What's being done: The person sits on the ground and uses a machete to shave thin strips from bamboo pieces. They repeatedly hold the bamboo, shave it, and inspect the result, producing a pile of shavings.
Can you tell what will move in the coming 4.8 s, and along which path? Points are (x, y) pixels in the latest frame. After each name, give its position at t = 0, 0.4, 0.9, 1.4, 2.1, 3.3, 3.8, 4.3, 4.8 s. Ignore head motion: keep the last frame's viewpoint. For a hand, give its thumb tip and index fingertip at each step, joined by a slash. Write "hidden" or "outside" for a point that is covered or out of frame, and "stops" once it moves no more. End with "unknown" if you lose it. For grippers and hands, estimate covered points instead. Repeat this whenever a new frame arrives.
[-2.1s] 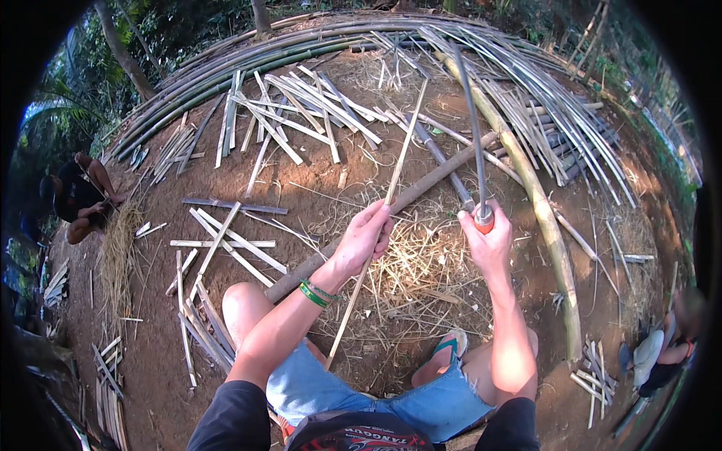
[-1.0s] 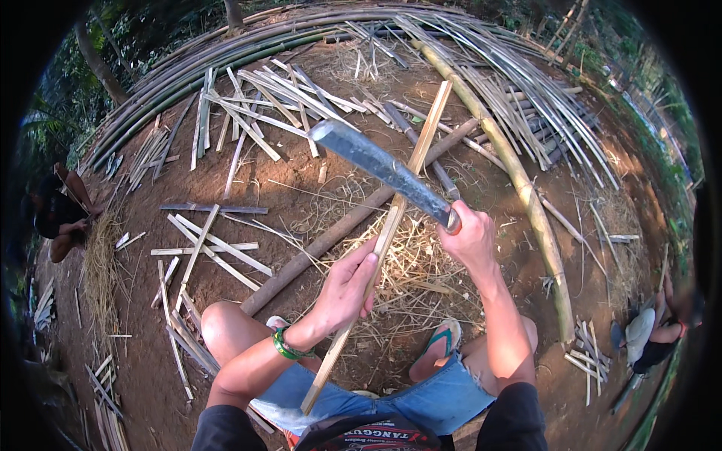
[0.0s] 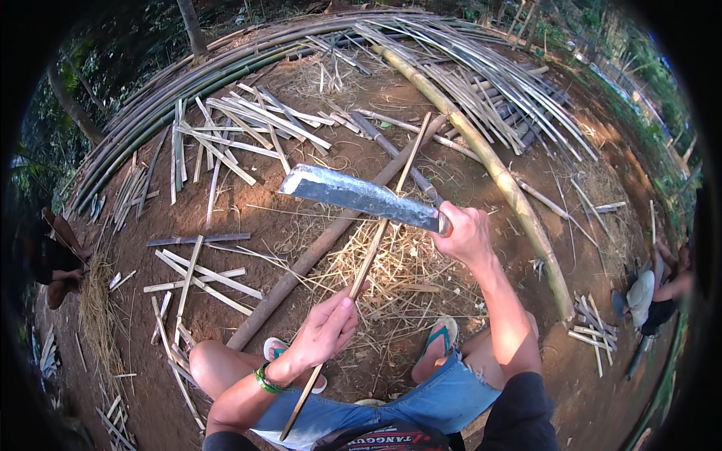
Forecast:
machete with orange handle: (372, 200) (501, 132) (346, 246) (346, 245) (515, 135) (350, 243) (487, 127) (472, 138) (345, 247)
flat bamboo strip with dark outer skin: (363, 274) (375, 279) (364, 275) (362, 276) (381, 291) (361, 276) (387, 297) (370, 267) (361, 276)
left hand: (350, 298)/(369, 286) (338, 320)/(365, 310) (344, 294)/(371, 291) (348, 309)/(362, 292) (343, 323)/(375, 327) (350, 311)/(362, 297) (356, 340)/(370, 325) (349, 303)/(374, 299) (350, 298)/(366, 277)
right hand: (434, 222)/(445, 218) (506, 188)/(514, 191) (425, 259)/(432, 249) (427, 252)/(435, 242) (509, 195)/(515, 199) (427, 250)/(436, 241) (506, 190)/(514, 187) (485, 204)/(494, 209) (417, 262)/(428, 254)

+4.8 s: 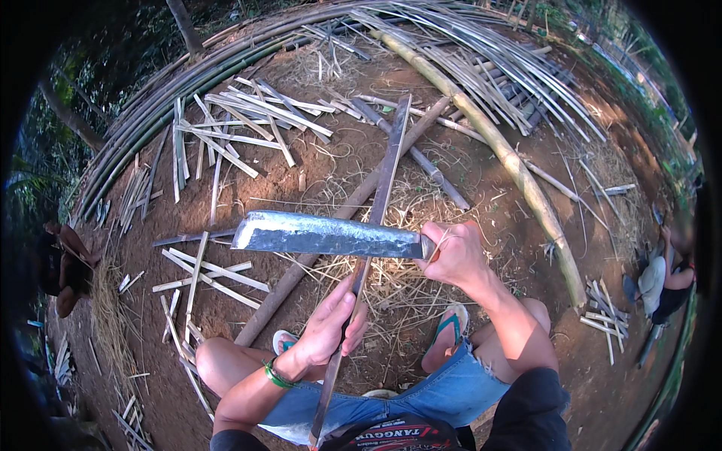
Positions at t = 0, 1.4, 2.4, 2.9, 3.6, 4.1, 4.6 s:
machete with orange handle: (344, 239) (371, 187) (362, 194) (507, 108) (341, 241) (357, 213) (428, 122)
flat bamboo strip with dark outer skin: (361, 268) (367, 272) (363, 277) (381, 286) (351, 274) (360, 278) (376, 296)
left hand: (350, 292)/(367, 269) (347, 288)/(378, 281) (340, 299)/(380, 307) (334, 324)/(381, 331) (333, 289)/(352, 319) (340, 308)/(368, 291) (350, 324)/(379, 310)
right hand: (420, 252)/(431, 243) (440, 230)/(450, 222) (436, 219)/(446, 207) (509, 166)/(516, 167) (425, 250)/(432, 240) (438, 231)/(447, 219) (481, 189)/(491, 182)

